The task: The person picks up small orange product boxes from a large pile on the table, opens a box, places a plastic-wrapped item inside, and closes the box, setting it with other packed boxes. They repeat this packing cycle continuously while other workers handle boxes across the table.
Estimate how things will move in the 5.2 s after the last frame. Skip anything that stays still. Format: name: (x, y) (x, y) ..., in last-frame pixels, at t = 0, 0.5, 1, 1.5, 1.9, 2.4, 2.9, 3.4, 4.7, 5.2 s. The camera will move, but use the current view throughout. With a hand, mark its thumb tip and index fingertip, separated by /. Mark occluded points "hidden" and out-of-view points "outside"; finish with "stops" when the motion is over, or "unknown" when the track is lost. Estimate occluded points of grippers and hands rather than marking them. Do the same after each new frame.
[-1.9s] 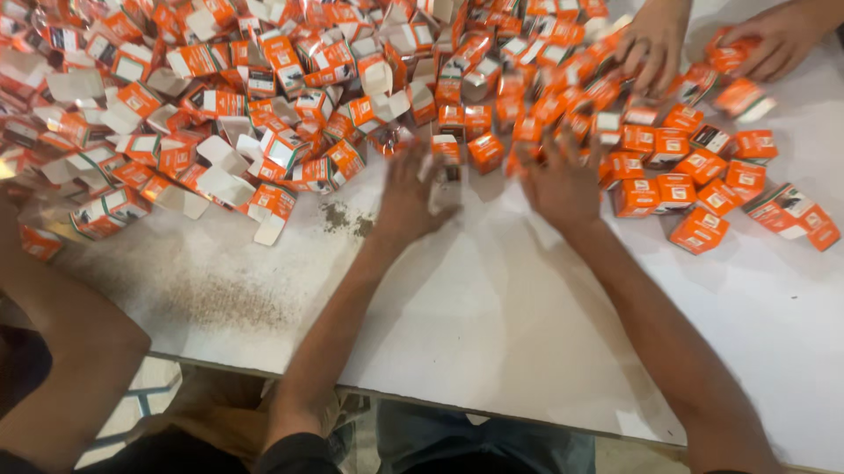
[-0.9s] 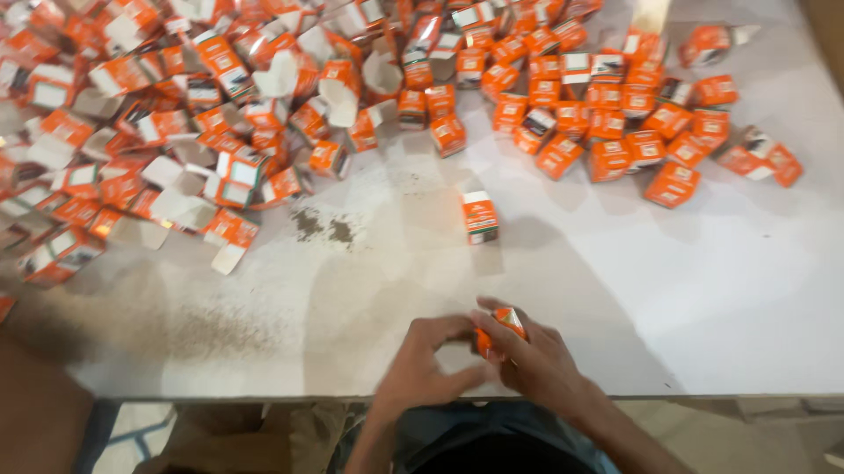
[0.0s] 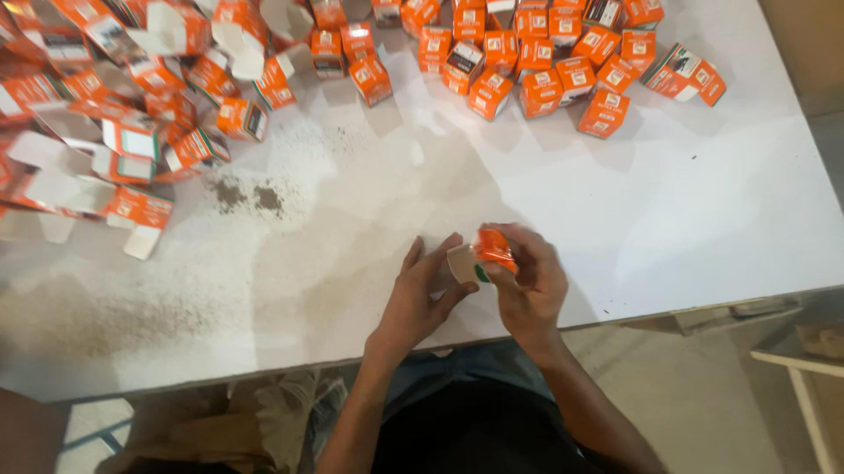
small orange product box: (464, 265) (474, 272) (475, 272) (466, 260) (463, 263) (470, 273) (465, 271) (469, 275) (501, 169) (501, 169)
orange plastic-wrapped item: (494, 249) (479, 264) (474, 261) (469, 257) (466, 265) hidden hidden hidden hidden hidden
small orange product box: hidden hidden hidden hidden hidden hidden hidden hidden (457, 294) (388, 307)
left hand: (475, 288)/(459, 239) (482, 302)/(468, 253) (478, 302)/(466, 244) (466, 293)/(454, 239) (463, 285)/(445, 249) (459, 291)/(460, 282) (468, 293)/(466, 277) (468, 300)/(471, 284) (465, 345)/(399, 263) (397, 316)/(374, 285)
right hand: (490, 263)/(506, 234) (482, 269)/(485, 257) (483, 279)/(482, 271) (460, 299)/(457, 255) (467, 298)/(468, 247) (483, 292)/(478, 278) (475, 289)/(465, 269) (485, 306)/(470, 281) (464, 309)/(465, 263) (297, 11)/outside

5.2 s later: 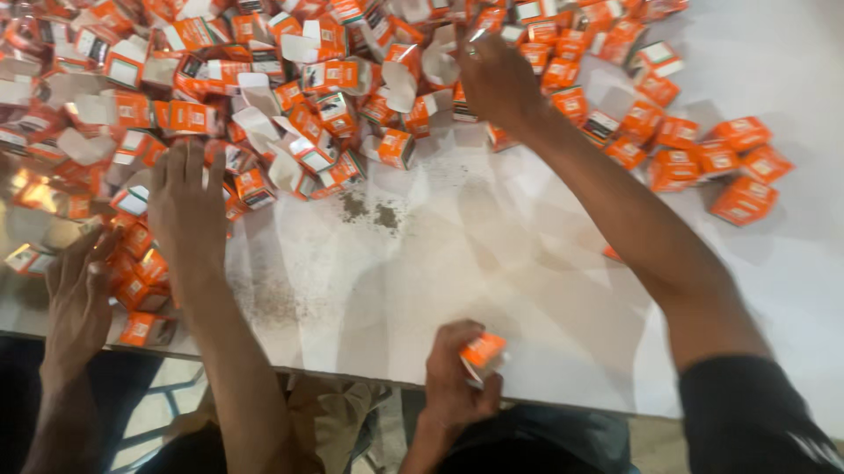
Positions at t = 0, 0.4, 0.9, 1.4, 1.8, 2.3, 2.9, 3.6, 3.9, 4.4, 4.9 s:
small orange product box: (483, 355) (464, 350) (497, 345) (513, 320) (528, 335) (527, 341) (526, 350) (518, 343) (517, 322) (523, 308) (528, 306)
orange plastic-wrapped item: (485, 26) (505, 38) (529, 51) (584, 310) (567, 343) (545, 343) (545, 364) hidden hidden hidden hidden
left hand: (488, 366)/(475, 330) (472, 358)/(459, 319) (501, 363)/(489, 322) (531, 346)/(507, 302) (543, 362)/(521, 317) (539, 370)/(527, 322) (534, 367)/(517, 322) (536, 361)/(524, 315) (531, 350)/(512, 302) (518, 336)/(504, 299) (519, 333)/(522, 308)

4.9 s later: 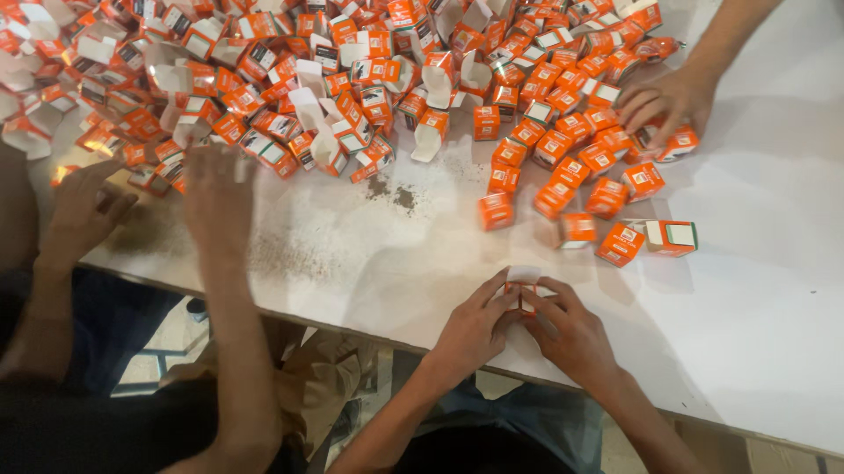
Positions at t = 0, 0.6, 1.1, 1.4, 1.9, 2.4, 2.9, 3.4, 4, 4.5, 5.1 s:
small orange product box: (620, 244) (620, 244) (620, 244) (620, 244) (620, 244) (678, 191) (712, 158) hidden hidden hidden hidden
small orange product box: (522, 296) (524, 302) (523, 296) (524, 296) (534, 293) (602, 238) (614, 207) (659, 142) hidden hidden hidden
orange box with open flap: hidden hidden hidden hidden hidden hidden hidden hidden (424, 149) (419, 142) (581, 170)
left hand: (512, 318)/(517, 295) (516, 327)/(522, 310) (515, 321)/(519, 308) (518, 320)/(523, 310) (523, 319)/(498, 228) (594, 263)/(565, 170) (548, 180)/(499, 114) (455, 118)/(443, 71) (338, 91)/(337, 71) (393, 201)/(393, 139) (386, 64)/(387, 46)
right hand: (529, 327)/(526, 295) (531, 323)/(529, 301) (533, 316)/(528, 302) (534, 330)/(531, 309) (543, 313)/(548, 294) (611, 259)/(614, 229) (639, 215)/(664, 173) (616, 170)/(626, 131) (570, 167)/(571, 158) (417, 156)/(407, 129) (575, 194)/(575, 164)

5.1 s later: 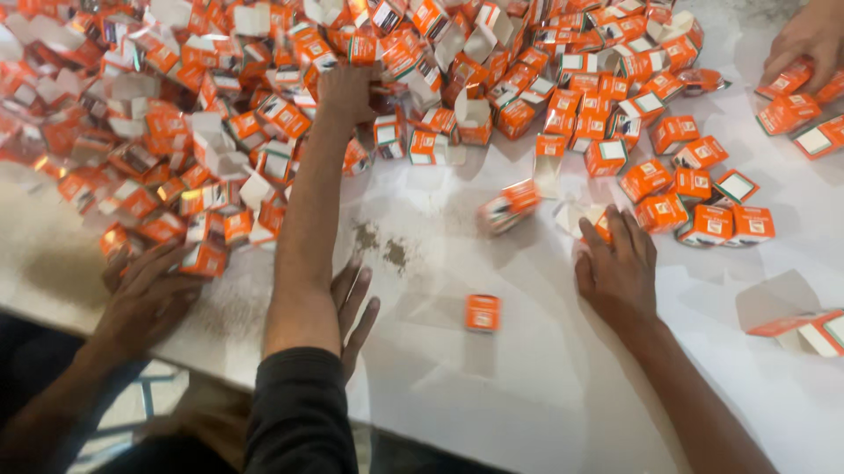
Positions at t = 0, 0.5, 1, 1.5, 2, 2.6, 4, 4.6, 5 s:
orange plastic-wrapped item: hidden hidden hidden (424, 121) (514, 233) (514, 233) (514, 233) (514, 233) (553, 227)
orange plastic-wrapped item: hidden hidden hidden hidden hidden hidden hidden (476, 217) (535, 279)
left hand: (374, 98)/(376, 77) (387, 102)/(389, 74) (366, 125)/(371, 98) (414, 135)/(413, 135) (375, 68)/(366, 63) (351, 96)/(324, 79) (361, 84)/(336, 74) (466, 227)/(463, 198) (523, 276)/(546, 243)
right hand: (583, 252)/(583, 218) (581, 257)/(583, 222) (579, 257)/(581, 221) (578, 254)/(582, 219) (583, 254)/(586, 222) (581, 263)/(584, 232) (578, 254)/(581, 222) (579, 259)/(594, 211) (529, 313)/(545, 245)

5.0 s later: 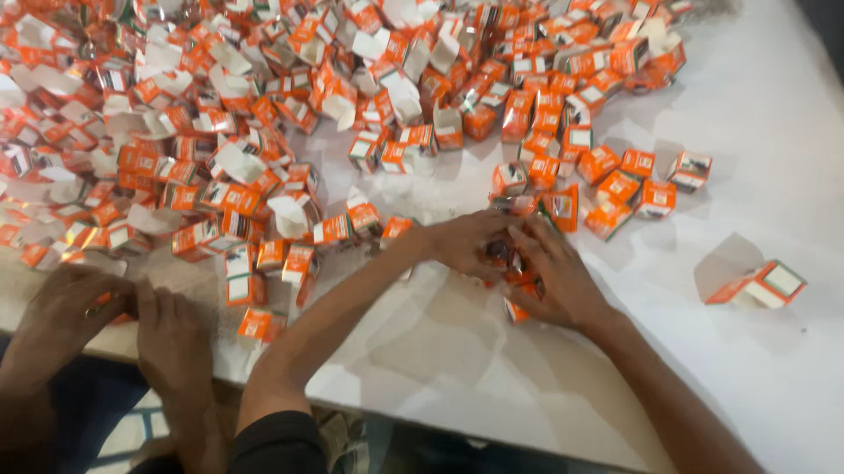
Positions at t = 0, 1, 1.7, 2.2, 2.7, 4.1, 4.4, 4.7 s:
orange plastic-wrapped item: (508, 261) (505, 264) (514, 271) (514, 285) (514, 265) (506, 257) (538, 268) (532, 292)
orange plastic-wrapped item: hidden hidden hidden hidden hidden (432, 83) (554, 227) (557, 223)
left hand: (498, 260)/(515, 227) (401, 72)/(401, 62) (390, 44)/(368, 33) (461, 50)/(453, 1) (436, 87)/(443, 62) (432, 102)/(444, 69) (540, 252)/(563, 205) (470, 108)/(493, 84)
right hand: (505, 292)/(512, 228) (520, 298)/(519, 248) (525, 307)/(529, 258) (519, 318)/(524, 269) (524, 302)/(526, 255) (515, 286)/(515, 239) (550, 277)/(556, 241) (572, 260)/(583, 235)

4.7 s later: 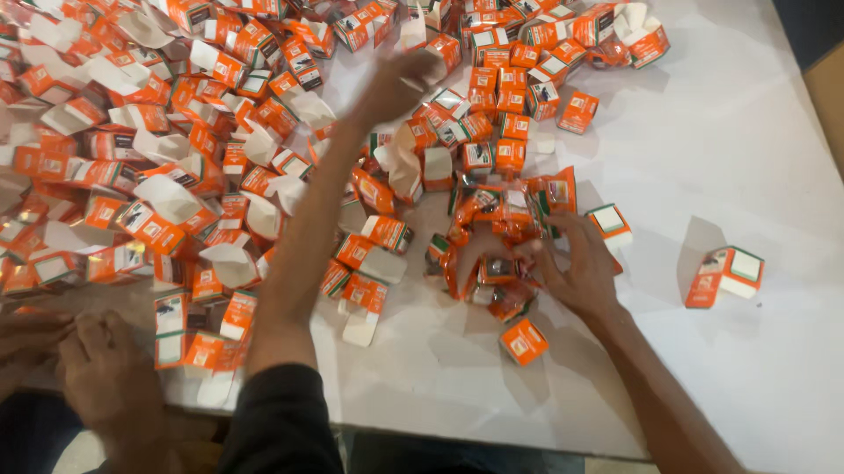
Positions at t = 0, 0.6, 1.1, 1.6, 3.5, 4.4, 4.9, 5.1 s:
orange plastic-wrapped item: (525, 207) (522, 238) (533, 255) (531, 280) (515, 218) (516, 202) stops
orange plastic-wrapped item: hidden hidden hidden hidden hidden hidden (342, 105) (379, 112)
left hand: (429, 85)/(452, 58) (365, 8)/outside (353, 46)/(329, 13) unknown
right hand: (541, 245)/(551, 218) (557, 276)/(555, 261) (559, 289)/(562, 272) (556, 312)/(562, 294) (538, 256)/(538, 245) (509, 273)/(516, 224) stops

